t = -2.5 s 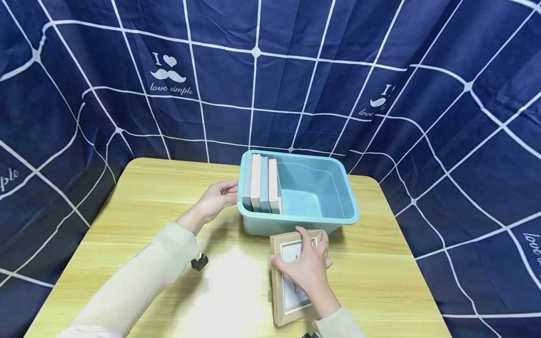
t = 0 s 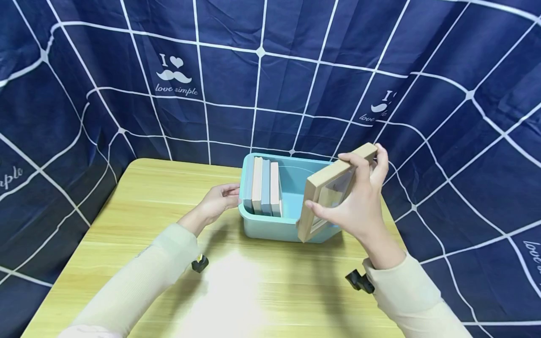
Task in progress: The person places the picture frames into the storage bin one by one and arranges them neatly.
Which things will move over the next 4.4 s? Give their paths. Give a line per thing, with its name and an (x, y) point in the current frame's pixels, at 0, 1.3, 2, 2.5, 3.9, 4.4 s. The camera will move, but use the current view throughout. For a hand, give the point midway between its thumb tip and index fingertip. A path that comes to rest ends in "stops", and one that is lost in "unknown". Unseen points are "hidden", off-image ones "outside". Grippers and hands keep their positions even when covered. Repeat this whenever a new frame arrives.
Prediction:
light wooden picture frame: (334, 192) (312, 181) (304, 186) (297, 187) (286, 188) hidden
right hand: (334, 180) (313, 179) (308, 191) (302, 196) (292, 198) unknown

